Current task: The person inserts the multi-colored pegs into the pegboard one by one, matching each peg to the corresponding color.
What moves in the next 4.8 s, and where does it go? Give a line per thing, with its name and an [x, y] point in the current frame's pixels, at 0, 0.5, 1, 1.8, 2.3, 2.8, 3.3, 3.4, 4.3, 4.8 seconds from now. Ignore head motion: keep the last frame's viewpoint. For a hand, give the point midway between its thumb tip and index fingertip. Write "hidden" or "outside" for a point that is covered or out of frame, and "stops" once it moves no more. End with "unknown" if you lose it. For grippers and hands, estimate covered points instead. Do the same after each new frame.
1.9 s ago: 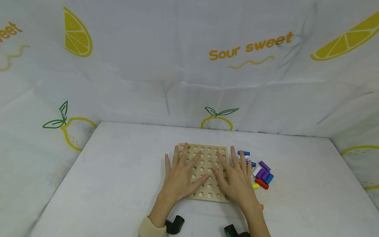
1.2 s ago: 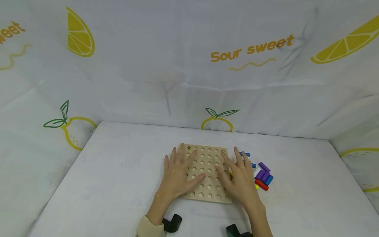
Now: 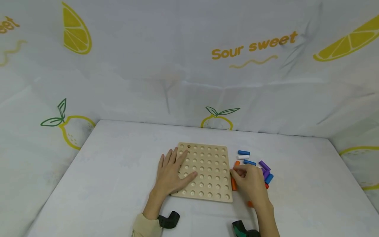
yellow peg: hidden [233, 173] [235, 174] [235, 172] [228, 160] [218, 146] [212, 142] [211, 143] stops
right hand: [236, 172] [237, 175] [236, 175] [237, 171] [231, 161] [221, 146] [215, 143] [215, 143] [214, 146] [214, 147]

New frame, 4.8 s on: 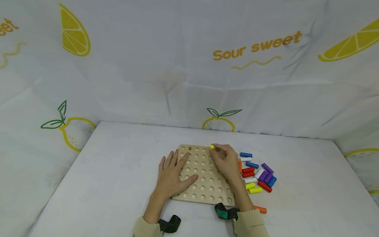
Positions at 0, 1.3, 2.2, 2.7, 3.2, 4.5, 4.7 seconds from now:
yellow peg: [250, 186] [250, 186] [247, 185] [248, 186] [244, 182] [241, 172] [238, 166]
right hand: [215, 148] [236, 169] [246, 191] [246, 190] [242, 185] [241, 175] [241, 168]

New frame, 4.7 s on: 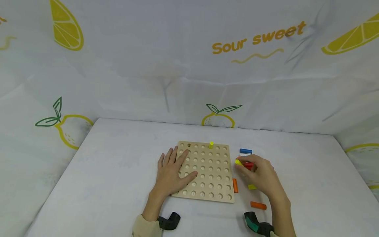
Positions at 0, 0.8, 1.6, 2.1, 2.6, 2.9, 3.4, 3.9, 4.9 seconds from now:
yellow peg: [239, 163] [226, 144] [218, 144] stops
right hand: [241, 165] [230, 146] [223, 144] [223, 145] [222, 146] [222, 146] [222, 145] [230, 148] [248, 181]

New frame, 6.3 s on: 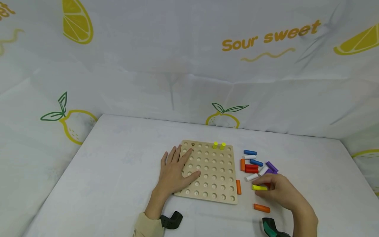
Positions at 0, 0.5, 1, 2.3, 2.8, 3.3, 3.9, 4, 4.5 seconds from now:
yellow peg: [259, 188] [258, 186] [258, 185] [249, 160] [239, 147] [234, 146] [231, 146] stops
right hand: [258, 190] [257, 189] [257, 187] [252, 162] [244, 147] [239, 146] [235, 147] stops

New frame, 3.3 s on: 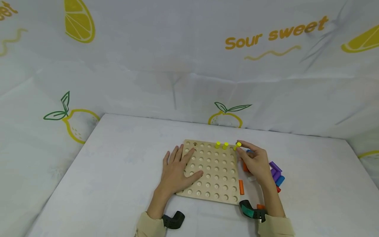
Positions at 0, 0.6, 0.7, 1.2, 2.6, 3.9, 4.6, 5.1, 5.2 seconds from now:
orange peg: [245, 166] [245, 166] [245, 166] [245, 166] [245, 166] [243, 162] [243, 157] [242, 152] [241, 152]
right hand: [241, 146] [237, 146] [237, 147] [237, 147] [249, 157] [246, 162] [247, 156] [245, 153] [244, 153]

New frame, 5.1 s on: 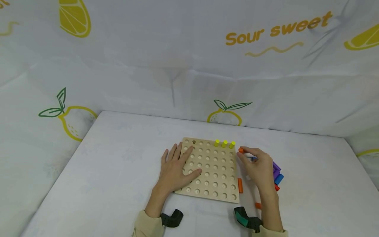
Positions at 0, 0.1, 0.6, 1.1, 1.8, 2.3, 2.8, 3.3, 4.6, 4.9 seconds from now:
orange peg: [241, 151] [240, 151] [233, 149] [223, 149] [217, 150] stops
right hand: [245, 152] [244, 152] [236, 149] [225, 149] [220, 150] [221, 150] [221, 150] [232, 156] [243, 183] [243, 183]

